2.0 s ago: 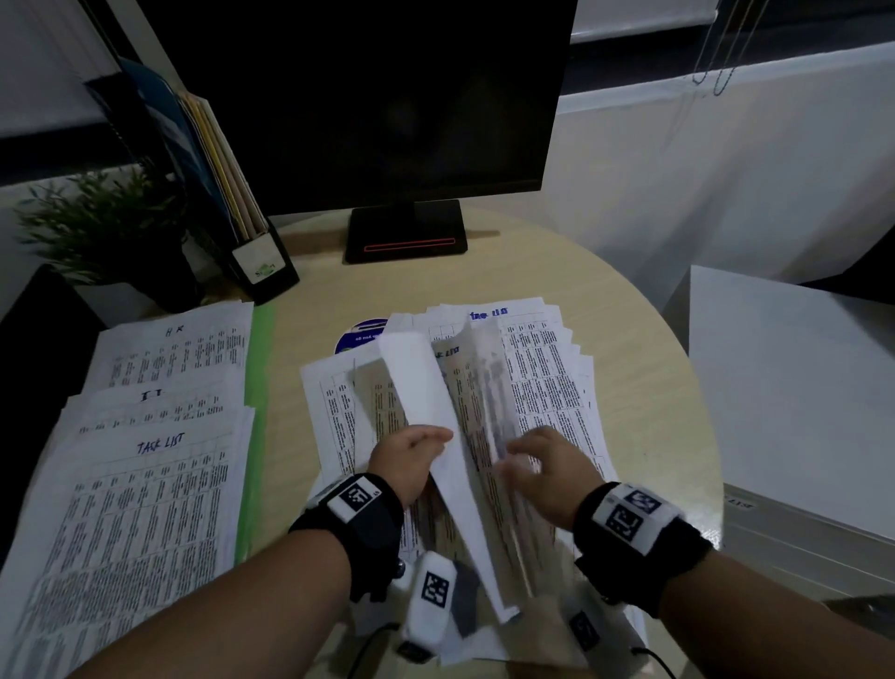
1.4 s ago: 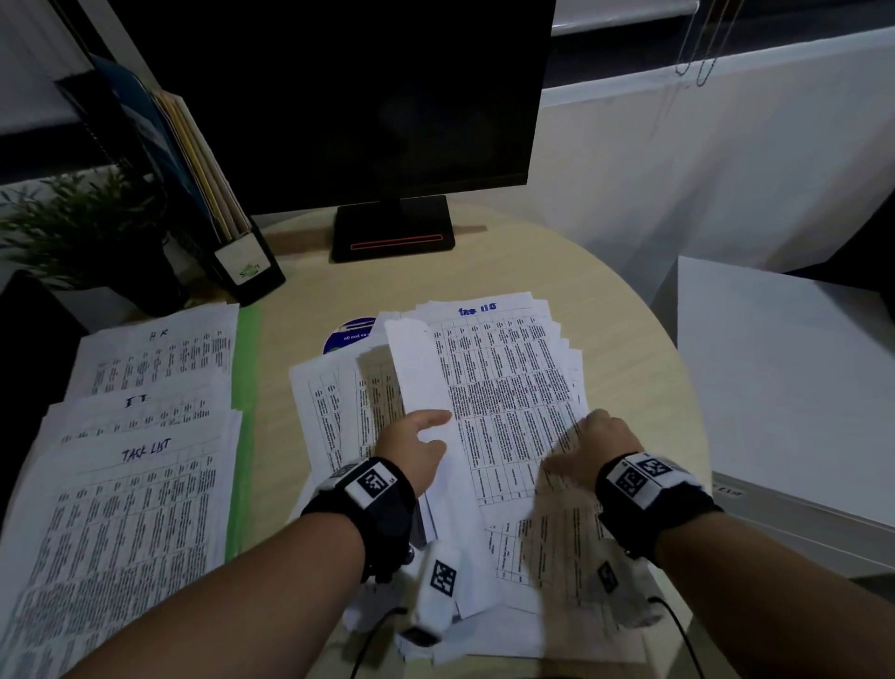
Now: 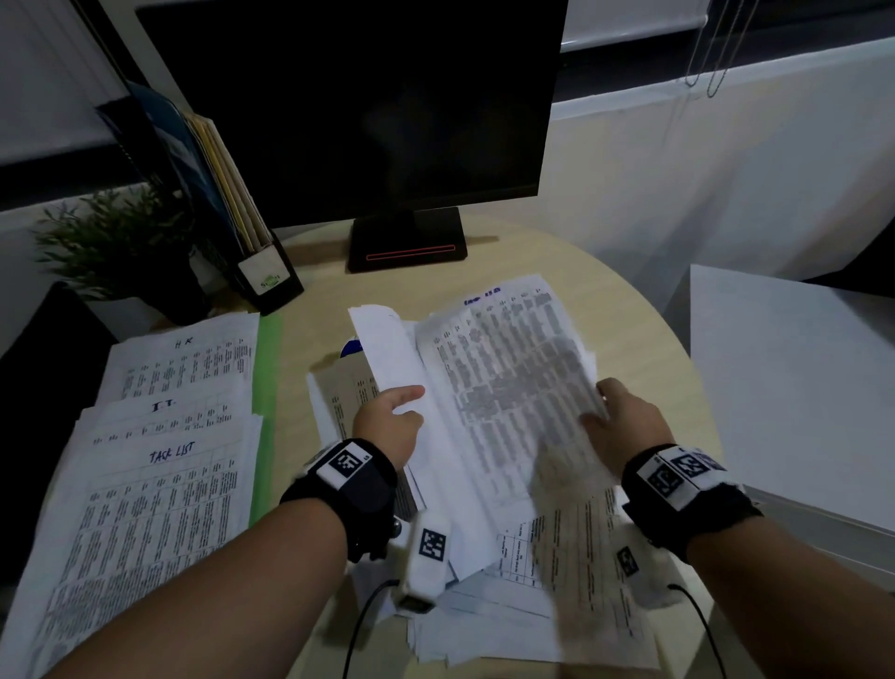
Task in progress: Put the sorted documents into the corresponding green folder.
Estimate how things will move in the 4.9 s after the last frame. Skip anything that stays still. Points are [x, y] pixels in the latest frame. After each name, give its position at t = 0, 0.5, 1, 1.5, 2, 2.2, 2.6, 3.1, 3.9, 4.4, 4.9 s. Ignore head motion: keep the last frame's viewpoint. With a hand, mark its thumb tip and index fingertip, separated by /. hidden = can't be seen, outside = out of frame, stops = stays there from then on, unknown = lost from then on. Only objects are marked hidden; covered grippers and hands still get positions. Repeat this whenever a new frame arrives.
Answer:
printed sheets headed TASK LIST: [475, 427] [439, 445] [468, 460] [447, 427] [274, 482] [164, 557] [149, 597] [135, 539] stops
printed sheets headed I.T: hidden [537, 423] [537, 423] [537, 423] [537, 423] [537, 423] [537, 423] [537, 423] [542, 459] [531, 471] [487, 484]
left hand: [411, 411]/[422, 384] [465, 409]/[421, 395] [483, 408]/[456, 376] [379, 417]/[364, 407] [165, 466]/[184, 450] [56, 552]/[51, 559] [91, 556]/[36, 540] [416, 480]/[389, 475] [438, 502]/[440, 498] [423, 486]/[407, 483] [480, 419]/[473, 460]
right hand: [584, 412]/[594, 396] [464, 493]/[457, 481] [467, 472]/[494, 448] [528, 452]/[515, 429] [328, 490]/[343, 483] [223, 568]/[248, 561] [201, 575]/[255, 585] [524, 490]/[592, 460] [635, 449]/[640, 458] [632, 448]/[638, 459] [494, 461]/[500, 456]

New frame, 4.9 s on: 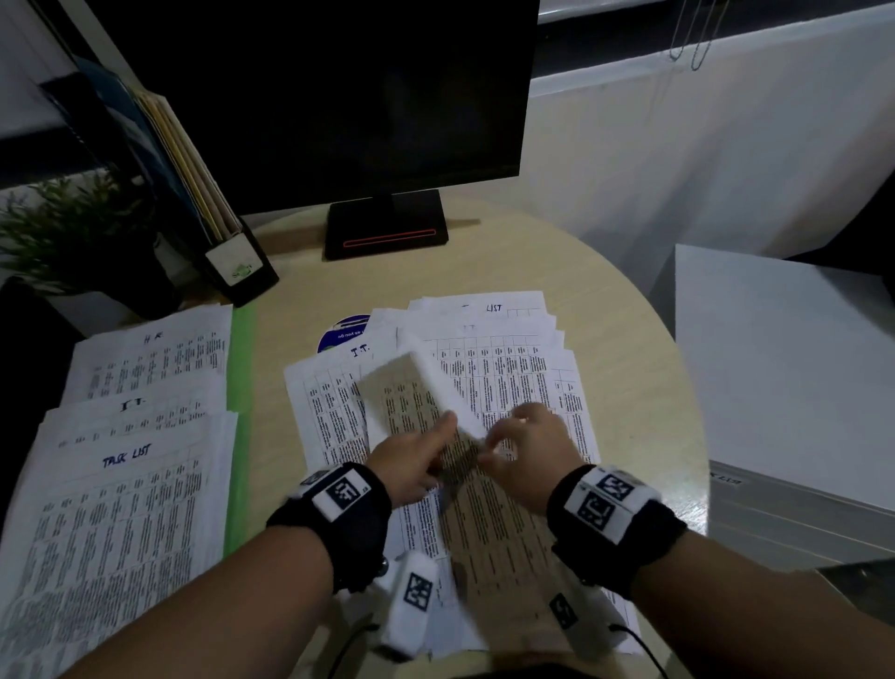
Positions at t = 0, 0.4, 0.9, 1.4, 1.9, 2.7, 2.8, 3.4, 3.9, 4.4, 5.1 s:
printed sheets headed I.T: [468, 476] [462, 469] [457, 474] [469, 467] [458, 464] [472, 465] [464, 466] [456, 428] [459, 343] [448, 309] [260, 249]
left hand: [459, 410]/[454, 451] [439, 450]/[426, 459] [424, 429]/[413, 422] [455, 385]/[448, 402] [395, 412]/[406, 367] [402, 412]/[407, 396] [420, 396]/[414, 404] [391, 403]/[298, 372] [387, 334]/[362, 298] [226, 447]/[237, 400] [145, 500]/[159, 433]
right hand: [476, 451]/[482, 446] [516, 440]/[558, 401] [508, 423]/[504, 432] [485, 449]/[489, 448] [524, 430]/[520, 407] [551, 410]/[558, 410] [515, 399]/[530, 409] [533, 404]/[514, 388] [516, 347]/[536, 286] [494, 346]/[490, 316] [283, 290]/[276, 259]

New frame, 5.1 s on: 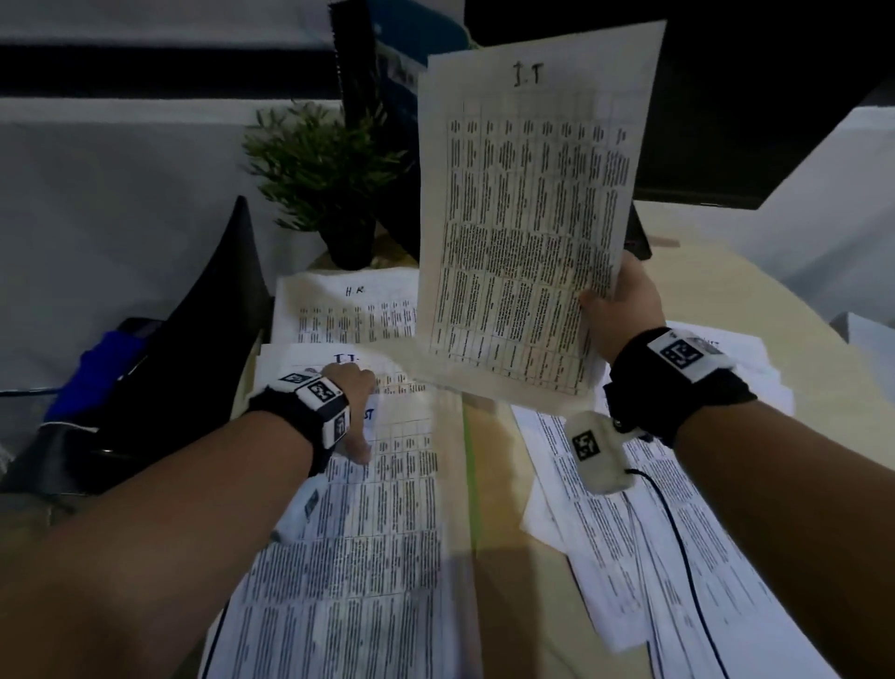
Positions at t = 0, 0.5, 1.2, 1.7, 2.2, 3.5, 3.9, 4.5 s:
printed sheets headed TASK LIST: [357, 539] [357, 539] [363, 546] [366, 547] [368, 541] [339, 486] stops
printed sheets headed I.T: [524, 231] [492, 235] [491, 271] [389, 357] [379, 356] stops
printed sheets headed H.R: [692, 511] [692, 511] [692, 511] [692, 511] [692, 511] [692, 511] [705, 474] [669, 465]
left hand: [375, 464]/[369, 393] [368, 456]/[380, 394] [379, 438]/[391, 394] [383, 402]/[375, 411] [381, 396]/[378, 395] [620, 481]/[581, 450] [644, 453]/[631, 415] [638, 447]/[561, 393]
right hand: [591, 289]/[584, 254] [543, 292]/[536, 253] [548, 315]/[542, 292] [457, 416]/[449, 413] [473, 445]/[456, 455] [734, 475]/[800, 451] [795, 485]/[844, 499] [774, 485]/[796, 490]

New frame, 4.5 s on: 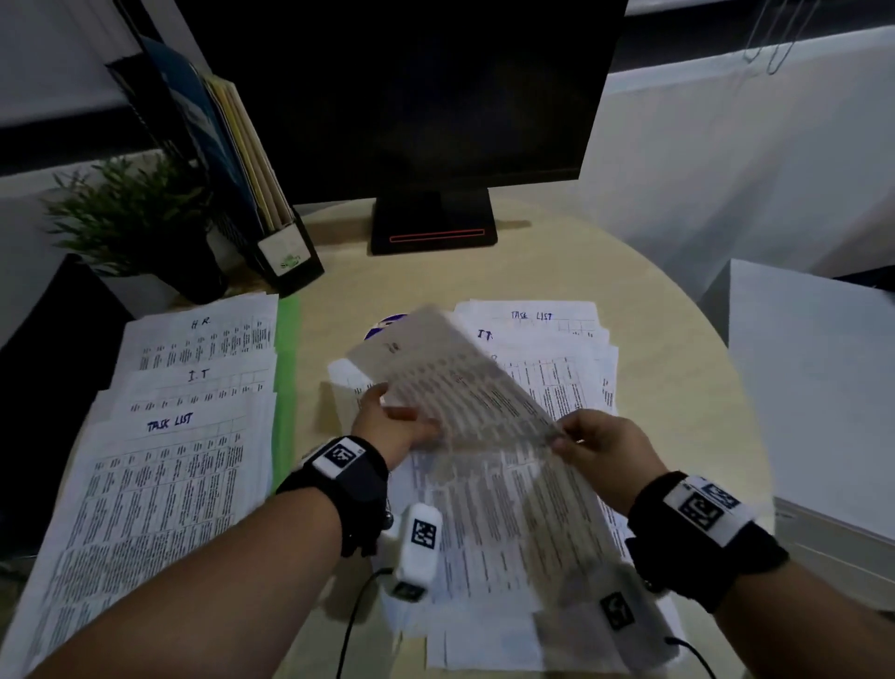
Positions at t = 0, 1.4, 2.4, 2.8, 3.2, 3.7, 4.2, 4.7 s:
printed sheets headed H.R: [482, 441] [520, 477] [485, 483] [507, 491] [499, 493] [496, 495] [498, 490] [477, 497]
left hand: [441, 429]/[384, 389] [475, 440]/[499, 437] [447, 425]/[394, 338] [492, 446]/[494, 441] [515, 439]/[500, 459] [487, 407]/[456, 440] [477, 415]/[458, 396] [434, 438]/[455, 418]
right hand: [552, 444]/[554, 447] [572, 451]/[582, 453] [551, 494]/[571, 497] [566, 471]/[575, 481] [519, 466]/[528, 477] [518, 457]/[546, 438] [537, 464]/[550, 485] [540, 488]/[560, 512]

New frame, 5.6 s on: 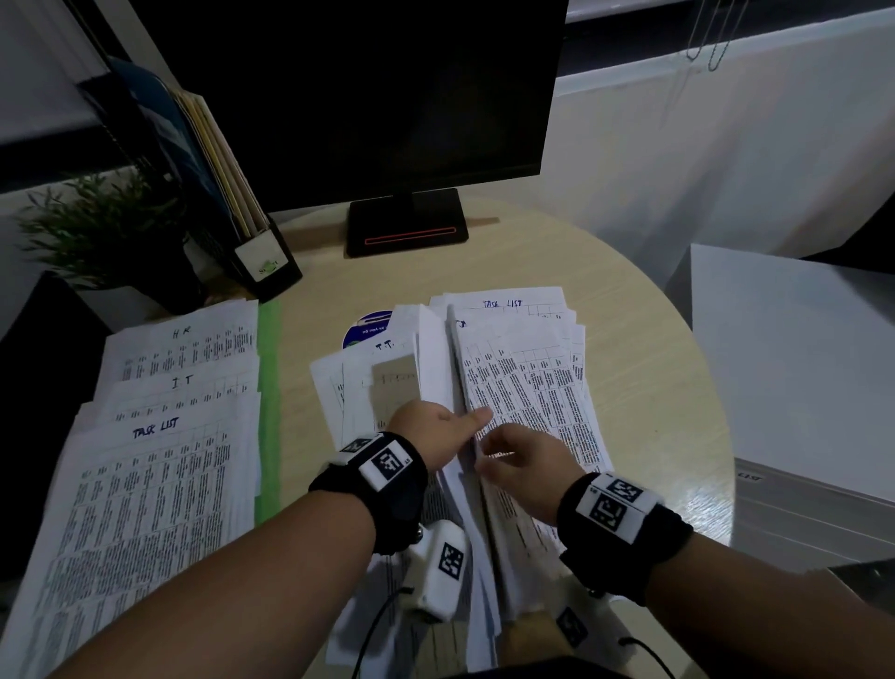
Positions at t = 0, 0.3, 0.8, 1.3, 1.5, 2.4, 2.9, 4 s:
printed sheets headed H.R: [464, 476] [455, 475] [449, 470] [450, 466] [448, 467] [469, 470] [457, 464] [460, 465]
left hand: [489, 411]/[456, 443] [473, 433]/[435, 445] [443, 410]/[393, 420] [382, 410]/[368, 413] [401, 416]/[413, 368] [452, 427]/[426, 431] [398, 412]/[420, 405] [421, 422]/[445, 397]
right hand: [475, 456]/[479, 453] [465, 463]/[486, 437] [505, 464]/[505, 437] [528, 465]/[553, 480] [519, 467]/[549, 470] [516, 448]/[541, 459] [525, 442]/[564, 445] [527, 442]/[552, 453]

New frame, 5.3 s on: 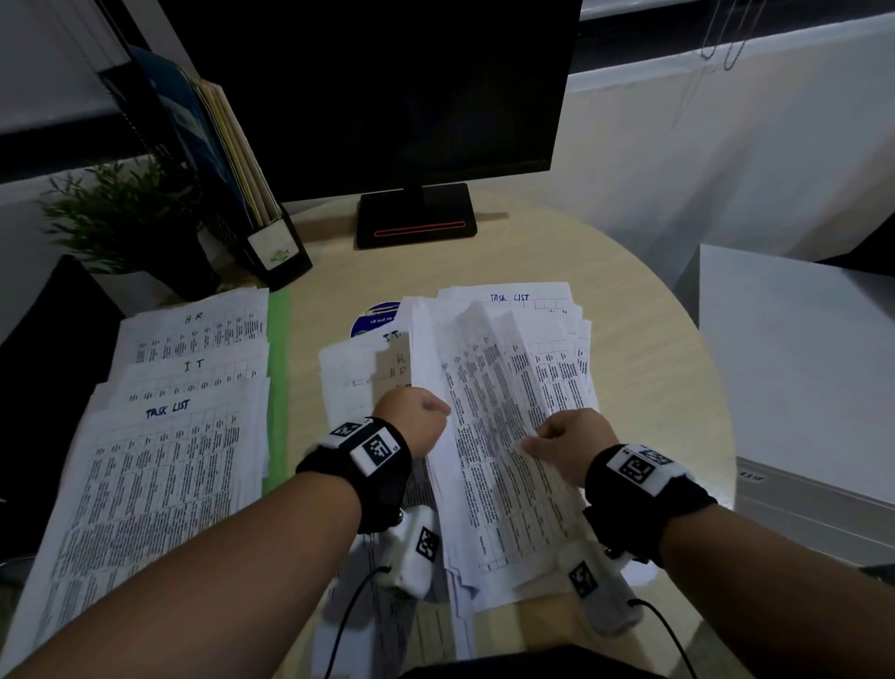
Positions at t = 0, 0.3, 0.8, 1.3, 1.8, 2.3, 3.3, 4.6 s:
left hand: [434, 408]/[452, 416] [506, 411]/[469, 428] [490, 420]/[458, 434] [453, 420]/[402, 419] [425, 423]/[419, 345] [488, 408]/[449, 410] [453, 445]/[432, 408] [412, 413]/[433, 409]
right hand: [522, 441]/[546, 450] [489, 446]/[517, 445] [487, 433]/[513, 448] [556, 436]/[568, 446] [548, 432]/[569, 443] [487, 440]/[507, 444] [454, 483]/[455, 440] [540, 457]/[515, 395]

